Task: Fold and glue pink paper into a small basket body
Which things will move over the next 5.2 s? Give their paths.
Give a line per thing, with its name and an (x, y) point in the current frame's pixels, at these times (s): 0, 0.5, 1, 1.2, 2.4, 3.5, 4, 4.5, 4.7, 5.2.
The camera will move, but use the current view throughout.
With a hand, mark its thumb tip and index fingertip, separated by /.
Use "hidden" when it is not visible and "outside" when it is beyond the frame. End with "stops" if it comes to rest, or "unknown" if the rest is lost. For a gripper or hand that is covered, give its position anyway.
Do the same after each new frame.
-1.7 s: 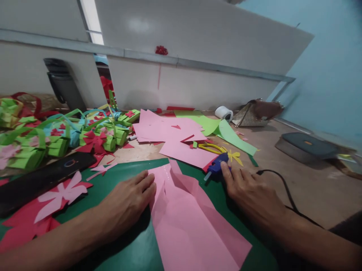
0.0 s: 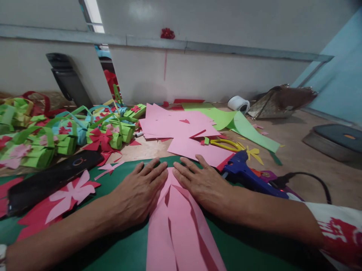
folded pink paper: (181, 224) (181, 225) (182, 227) (180, 228) (177, 228) (172, 234) (173, 236) (176, 236) stops
blue and red hot glue gun: (245, 173) (245, 173) (245, 173) (245, 173) (245, 173) (257, 155) (211, 164) (180, 161) (175, 161) (174, 162)
left hand: (157, 191)/(169, 174) (160, 190)/(169, 171) (152, 196)/(171, 184) (147, 204)/(169, 190) (147, 176)/(148, 167) (145, 193)/(156, 193) (144, 194)/(149, 198) (142, 194)/(146, 201) stops
right hand: (186, 182)/(173, 173) (182, 179)/(169, 169) (194, 189)/(177, 180) (200, 198)/(182, 185) (205, 194)/(188, 190) (266, 162)/(263, 136) (214, 196)/(203, 178) (184, 183)/(189, 189) (178, 181)/(183, 187) (178, 181)/(187, 187)

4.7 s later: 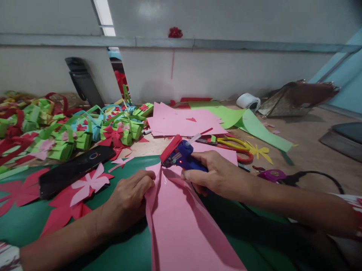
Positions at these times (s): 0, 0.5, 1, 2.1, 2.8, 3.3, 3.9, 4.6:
folded pink paper: (184, 224) (184, 223) (187, 223) (183, 218) (179, 212) stops
blue and red hot glue gun: (183, 157) (182, 158) (187, 164) (229, 147) (246, 155) (234, 148) (242, 153) (242, 153)
left hand: (152, 187)/(155, 192) (153, 185)/(155, 192) (154, 186)/(155, 191) (153, 186)/(161, 180) (156, 185)/(166, 180) (156, 187)/(160, 187) (157, 185)/(168, 174) (153, 181)/(162, 167)
right hand: (185, 175)/(190, 180) (185, 174)/(194, 180) (188, 180)/(199, 187) (222, 164)/(225, 172) (274, 169)/(256, 152) (246, 159)/(237, 153) (183, 173)/(172, 168) (187, 169)/(178, 165)

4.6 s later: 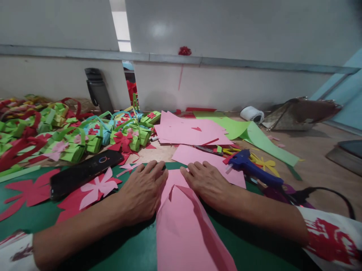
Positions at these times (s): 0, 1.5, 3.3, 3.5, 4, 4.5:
folded pink paper: (187, 224) (186, 233) (186, 222) (189, 230) (191, 237) (189, 240)
left hand: (160, 188)/(170, 175) (149, 200)/(172, 191) (168, 169)/(164, 159) (192, 196)/(180, 165) (183, 187)/(177, 172) (188, 197)/(186, 177)
right hand: (194, 179)/(184, 173) (203, 197)/(184, 191) (192, 177)/(182, 162) (190, 178)/(182, 164) (190, 185)/(184, 158) (193, 191)/(192, 147)

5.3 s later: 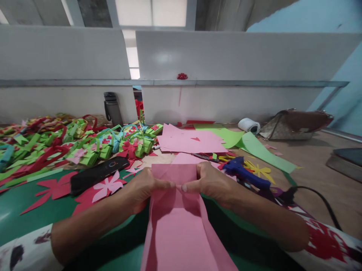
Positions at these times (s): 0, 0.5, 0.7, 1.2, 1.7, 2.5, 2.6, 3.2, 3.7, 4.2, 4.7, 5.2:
folded pink paper: (181, 224) (179, 224) (178, 223) (183, 223) (182, 222) (185, 226) (184, 228) (186, 231) (182, 237) (189, 233) (193, 228) (190, 233)
left hand: (180, 188)/(183, 170) (175, 187)/(175, 174) (178, 187)/(177, 174) (179, 188)/(180, 175) (180, 190)/(180, 180) (180, 189)/(181, 178) (180, 192)/(183, 177) (177, 195)/(181, 180) (173, 198)/(170, 197) (171, 196)/(174, 191) (172, 198)/(170, 198) (170, 194)/(174, 199)
right hand: (183, 191)/(176, 182) (193, 196)/(187, 198) (190, 193)/(184, 193) (185, 192)/(181, 186) (183, 189)/(179, 185) (186, 192)/(189, 194) (186, 192)/(189, 193) (188, 194)/(191, 197) (186, 201)/(188, 198) (190, 204)/(191, 196) (195, 197)/(196, 193) (189, 194)/(189, 194)

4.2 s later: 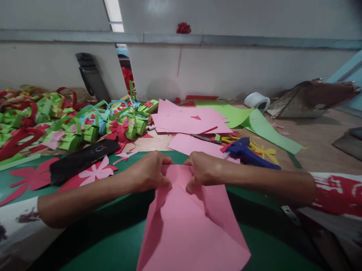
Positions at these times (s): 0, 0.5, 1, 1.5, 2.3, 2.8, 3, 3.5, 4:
folded pink paper: (188, 223) (192, 219) (190, 223) (195, 227) (206, 232) (200, 230) (192, 228) (187, 226) (195, 223)
left hand: (168, 185)/(172, 178) (169, 186)/(167, 186) (167, 182)/(172, 186) (169, 183)/(171, 188) (171, 187)/(176, 195) (169, 188)/(168, 190) (169, 188)/(169, 188) (163, 185)/(171, 187) (171, 190)/(172, 189)
right hand: (190, 193)/(191, 183) (195, 185)/(197, 181) (189, 182)/(189, 181) (189, 185)/(187, 183) (197, 202)/(193, 195) (201, 187)/(197, 187) (199, 190)/(196, 186) (201, 194)/(200, 189) (210, 190)/(209, 192)

